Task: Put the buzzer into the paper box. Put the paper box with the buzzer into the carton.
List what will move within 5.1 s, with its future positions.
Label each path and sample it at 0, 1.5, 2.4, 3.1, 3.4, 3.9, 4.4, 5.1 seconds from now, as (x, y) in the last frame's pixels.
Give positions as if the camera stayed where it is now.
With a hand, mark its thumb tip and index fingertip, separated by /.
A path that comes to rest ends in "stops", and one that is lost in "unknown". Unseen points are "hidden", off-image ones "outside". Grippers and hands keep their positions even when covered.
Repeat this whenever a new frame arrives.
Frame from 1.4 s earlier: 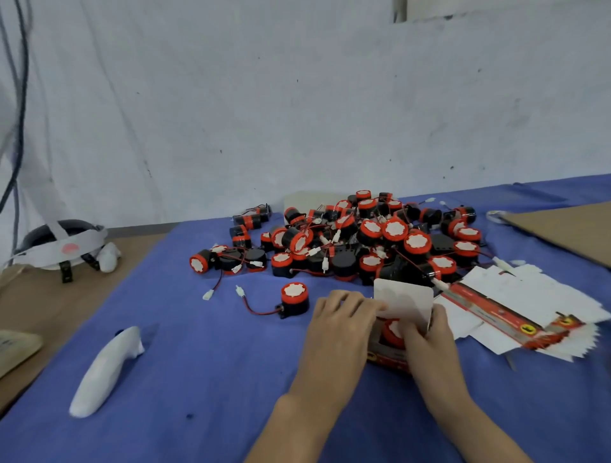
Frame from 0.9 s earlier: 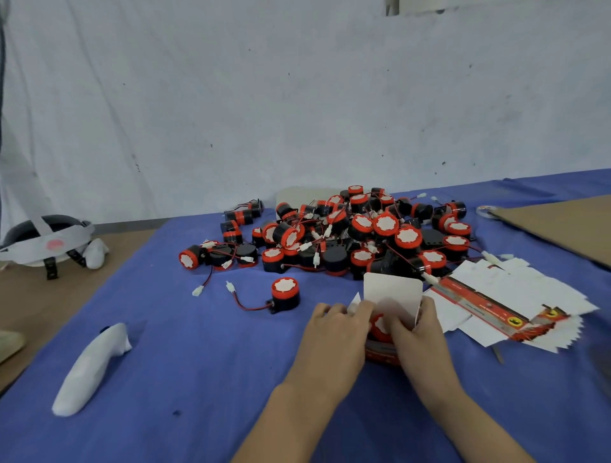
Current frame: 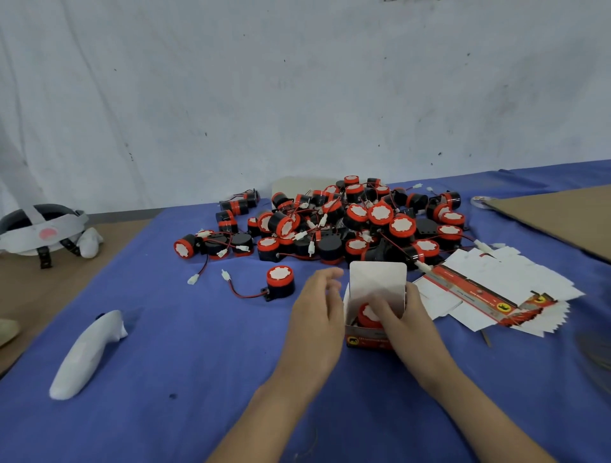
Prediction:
red and white paper box: (374, 313) (385, 333) (387, 336) (385, 335) (383, 335) (390, 332) (390, 287) (439, 281)
left hand: (335, 286)/(349, 271) (348, 314)/(369, 311) (373, 324)/(380, 313) (367, 333)/(375, 323) (371, 343)/(376, 326) (374, 318)/(384, 308) (373, 264)/(391, 269) (419, 259)/(439, 261)
right hand: (376, 291)/(380, 283) (413, 316)/(384, 303) (405, 328)/(389, 316) (401, 344)/(383, 323) (402, 355)/(382, 322) (410, 329)/(392, 311) (405, 268)/(396, 267) (476, 245)/(460, 256)

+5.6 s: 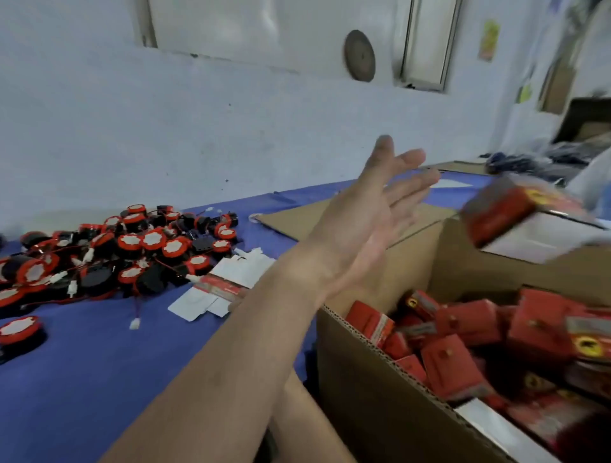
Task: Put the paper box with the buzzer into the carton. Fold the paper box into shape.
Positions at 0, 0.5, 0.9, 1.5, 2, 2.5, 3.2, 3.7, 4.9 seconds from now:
red and white paper box: (221, 288) (221, 288) (221, 288) (190, 304) (198, 316) (147, 309) (93, 316) (78, 304) (55, 320)

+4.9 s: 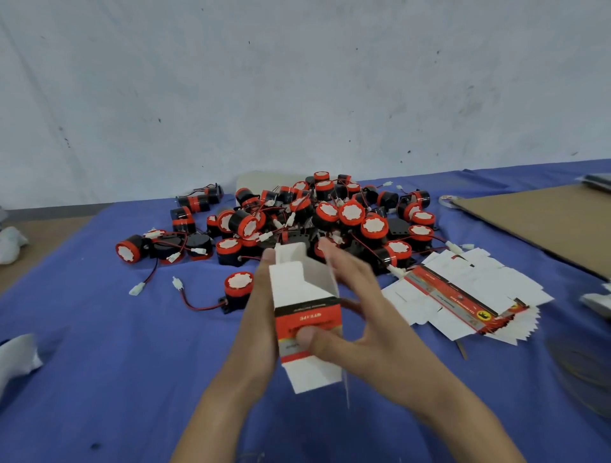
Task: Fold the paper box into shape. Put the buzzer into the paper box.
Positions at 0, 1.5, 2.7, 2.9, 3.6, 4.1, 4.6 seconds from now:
red and white paper box: (307, 315) (331, 309) (327, 301) (317, 293) (304, 298) (329, 314) (318, 311)
red and black buzzer: (240, 289) (240, 289) (240, 289) (240, 289) (240, 289) (240, 289) (222, 291)
left hand: (277, 263)/(323, 272) (322, 277)/(336, 257) (324, 284)/(341, 260) (322, 283)/(310, 239) (311, 354)/(363, 296) (217, 312)/(220, 288) (213, 306)/(212, 316)
right hand: (300, 335)/(322, 239) (318, 312)/(324, 268) (320, 315)/(334, 250) (301, 343)/(323, 254) (326, 351)/(347, 269) (337, 343)/(344, 289) (365, 317)/(367, 264)

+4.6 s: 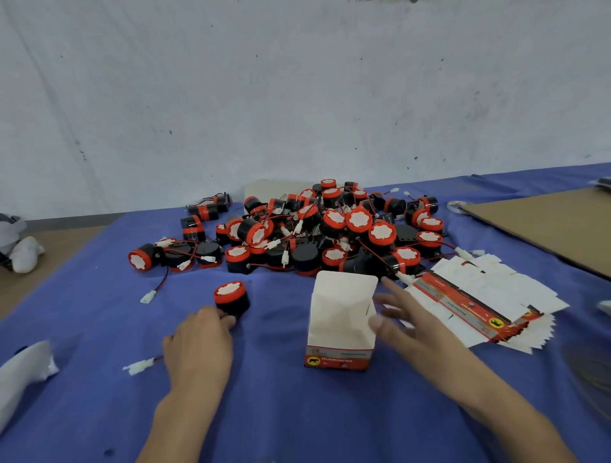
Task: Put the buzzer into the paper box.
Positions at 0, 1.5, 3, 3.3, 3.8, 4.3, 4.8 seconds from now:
red and white paper box: (341, 327) (341, 327) (341, 327) (341, 327) (337, 352) (323, 350) (323, 343)
red and black buzzer: (231, 299) hidden hidden (335, 273) (347, 324) (326, 325) (326, 335)

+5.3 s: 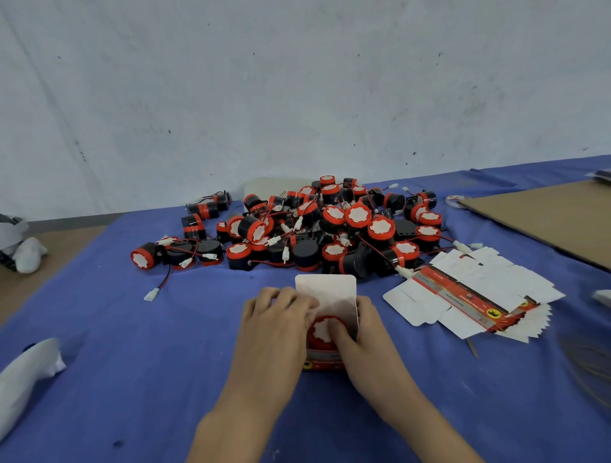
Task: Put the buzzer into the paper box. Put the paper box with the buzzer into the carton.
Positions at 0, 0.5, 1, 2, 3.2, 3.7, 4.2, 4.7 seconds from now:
red and white paper box: (326, 329) (324, 326) (328, 335) (330, 347) (333, 351) (334, 350) (434, 307) hidden
left hand: (312, 314)/(318, 307) (301, 321)/(301, 315) (297, 306)/(311, 297) (317, 352)/(325, 326) (315, 352)/(315, 349) (321, 367)/(320, 354) (402, 290)/(416, 293) unknown
right hand: (333, 319)/(332, 310) (328, 318)/(329, 303) (353, 296)/(333, 295) (345, 346)/(323, 327) (347, 366)/(326, 334) (352, 364)/(327, 345) (531, 277)/(460, 260) (576, 323)/(522, 316)

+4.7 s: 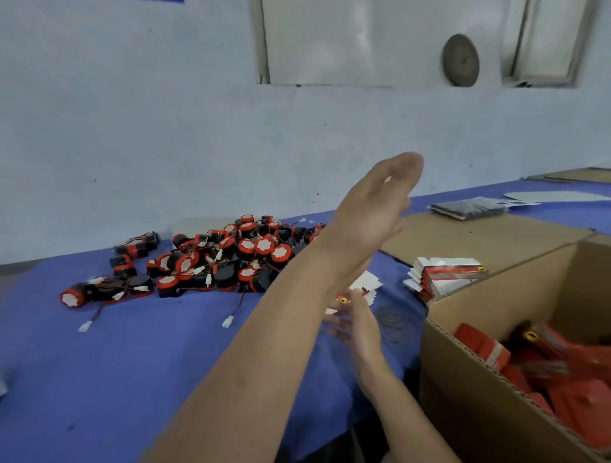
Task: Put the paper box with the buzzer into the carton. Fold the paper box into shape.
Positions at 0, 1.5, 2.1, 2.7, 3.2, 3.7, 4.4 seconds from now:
red and white paper box: (361, 284) (286, 325) (281, 326) (277, 299) (268, 297) (244, 317) (282, 299)
left hand: (418, 157)/(425, 156) (254, 318)/(255, 303) (255, 324)/(250, 311) (274, 335)/(246, 281) (258, 308)/(238, 275) (216, 292)/(224, 280) (278, 332)/(241, 275)
right hand: (347, 290)/(330, 292) (274, 333)/(260, 323) (273, 324)/(286, 293) (251, 299)/(275, 272) (260, 299)/(269, 273) (235, 317)/(236, 300) (280, 293)/(249, 308)

